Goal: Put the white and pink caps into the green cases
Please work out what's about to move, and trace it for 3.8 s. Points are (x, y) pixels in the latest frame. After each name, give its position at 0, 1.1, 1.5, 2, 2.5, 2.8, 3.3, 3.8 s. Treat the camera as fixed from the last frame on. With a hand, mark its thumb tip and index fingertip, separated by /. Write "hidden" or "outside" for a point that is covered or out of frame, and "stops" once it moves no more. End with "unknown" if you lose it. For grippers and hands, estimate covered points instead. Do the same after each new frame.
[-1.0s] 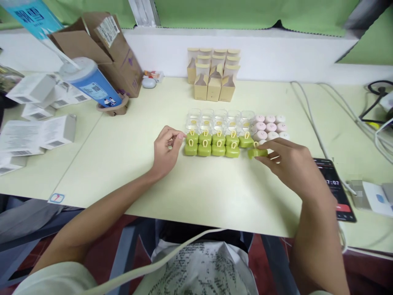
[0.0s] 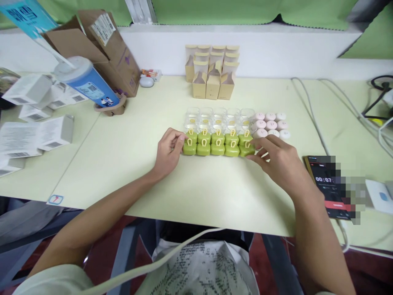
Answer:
left hand: (186, 135)/(186, 141) (178, 130)/(177, 132) (182, 130)/(178, 122) (185, 132)/(182, 120) (199, 153)/(183, 159) (214, 180)/(199, 181) (216, 176)/(201, 183) (219, 183)/(198, 185)
right hand: (249, 152)/(249, 147) (275, 76)/(270, 91) (257, 119)/(247, 114) (247, 121)/(236, 107) (240, 138)/(244, 141) (211, 173)/(229, 179) (225, 158)/(247, 175) (220, 169)/(239, 185)

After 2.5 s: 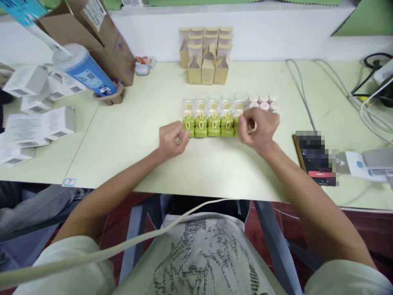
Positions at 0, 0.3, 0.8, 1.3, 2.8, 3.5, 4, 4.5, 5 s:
left hand: (195, 133)/(181, 140) (210, 158)/(197, 159) (212, 154)/(199, 161) (214, 159)/(196, 163) (208, 147)/(194, 157) (191, 131)/(189, 117) (194, 135)/(194, 121) (197, 136)/(201, 120) (198, 137)/(201, 122)
right hand: (232, 116)/(236, 120) (208, 152)/(224, 156) (219, 134)/(239, 149) (215, 145)/(232, 159) (221, 137)/(229, 147) (252, 123)/(260, 119) (239, 125)/(245, 127) (228, 135)/(229, 119) (225, 139)/(230, 119)

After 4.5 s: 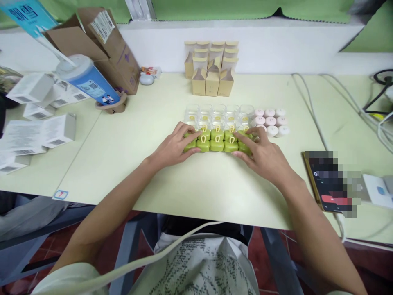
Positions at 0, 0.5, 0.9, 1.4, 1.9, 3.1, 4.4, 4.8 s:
green case with yellow loop: (245, 146) (245, 149) (246, 154) (245, 180) stops
green case with yellow loop: (191, 135) (190, 137) (189, 142) (185, 163) (185, 160) (200, 134) (206, 145) (219, 141)
green case with yellow loop: (190, 145) (188, 147) (187, 152) (183, 173) stops
green case with yellow loop: (204, 135) (204, 137) (202, 141) (200, 160) stops
green case with yellow loop: (203, 145) (202, 147) (201, 152) (199, 173) stops
green case with yellow loop: (217, 135) (217, 136) (217, 141) (215, 160) stops
green case with yellow loop: (217, 145) (217, 147) (216, 152) (214, 173) stops
green case with yellow loop: (231, 136) (231, 137) (230, 143) (230, 166) stops
green case with yellow loop: (231, 147) (230, 151) (230, 155) (230, 179) stops
green case with yellow loop: (245, 136) (245, 138) (246, 143) (245, 166) (244, 163) stops
white cap: (262, 142) (262, 142) (262, 142) (262, 142) (261, 141) (226, 133) (212, 140) (223, 136)
left hand: (200, 151)/(205, 134) (200, 152)/(205, 136) (199, 158)/(204, 142) (196, 180)/(202, 161) (185, 162)/(193, 153) (205, 150)/(206, 125) (218, 163)/(206, 131) (233, 151)/(231, 131)
right hand: (233, 152)/(234, 134) (230, 156)/(235, 134) (228, 162)/(234, 141) (229, 187)/(235, 163) (261, 148)/(259, 137) (231, 143)/(230, 122) (216, 155)/(210, 132) (228, 146)/(230, 133)

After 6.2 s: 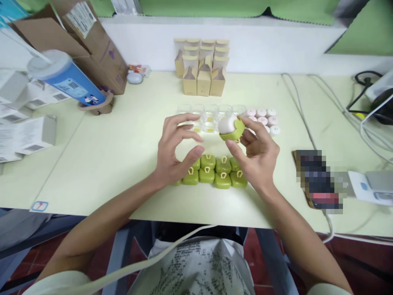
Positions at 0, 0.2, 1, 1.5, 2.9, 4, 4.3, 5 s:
green case with yellow loop: (233, 131) (224, 136) (179, 137) (181, 134) stops
green case with yellow loop: (174, 179) (174, 179) (174, 179) (174, 179) (171, 168) (194, 155) (197, 154) (197, 156)
white cap: (227, 125) (217, 132) hidden hidden hidden hidden hidden hidden
white cap: (264, 131) (264, 131) hidden hidden (264, 132) (207, 154) (207, 154) (203, 152)
left hand: (206, 152)/(208, 136) (201, 147)/(202, 128) (184, 143)/(180, 131) (182, 138)/(180, 131) (169, 176)/(180, 158) (195, 159)/(197, 142) (197, 160)/(198, 144) (205, 171)/(200, 143)
right hand: (224, 144)/(234, 118) (220, 148)/(226, 123) (266, 122)/(258, 121) (265, 129)/(255, 129) (260, 136)/(263, 128) (208, 163)/(206, 144) (211, 160)/(201, 143) (209, 159)/(203, 145)

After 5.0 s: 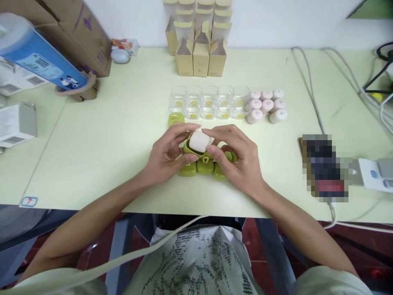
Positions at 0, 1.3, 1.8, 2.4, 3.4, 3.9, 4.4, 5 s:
green case with yellow loop: (193, 147) (198, 151) (228, 130) (179, 135) (174, 135) (171, 136) (175, 138) (174, 146)
white cap: (199, 141) (197, 148) (219, 129) hidden hidden hidden hidden hidden
left hand: (202, 163)/(196, 131) (205, 162)/(203, 137) (200, 164)/(203, 159) (153, 108)/(156, 126) (167, 119)/(164, 134) (169, 122)/(163, 137) (167, 124)/(158, 132) (172, 158)/(176, 142)
right hand: (206, 149)/(199, 133) (211, 154)/(197, 141) (213, 145)/(224, 121) (192, 137)/(180, 133) (188, 136)/(180, 135) (186, 136)/(174, 131) unknown

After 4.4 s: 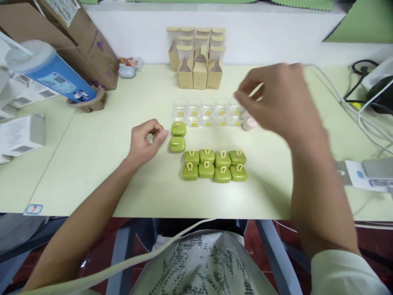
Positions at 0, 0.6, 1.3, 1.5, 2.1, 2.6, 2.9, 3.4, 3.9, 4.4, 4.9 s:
white cap: (271, 123) (271, 123) (271, 123) (271, 123) (271, 123) (271, 123) (271, 123) (279, 119) (284, 106) (282, 100) (282, 99)
left hand: (171, 131)/(162, 139) (175, 162)/(179, 148) (179, 142)/(173, 144) (177, 139)/(174, 141) (176, 135)/(175, 137) (181, 144)/(179, 136) (182, 150)/(181, 141) (181, 150)/(178, 144) (181, 150)/(179, 141) (180, 149)/(178, 142) (181, 154)/(177, 150)

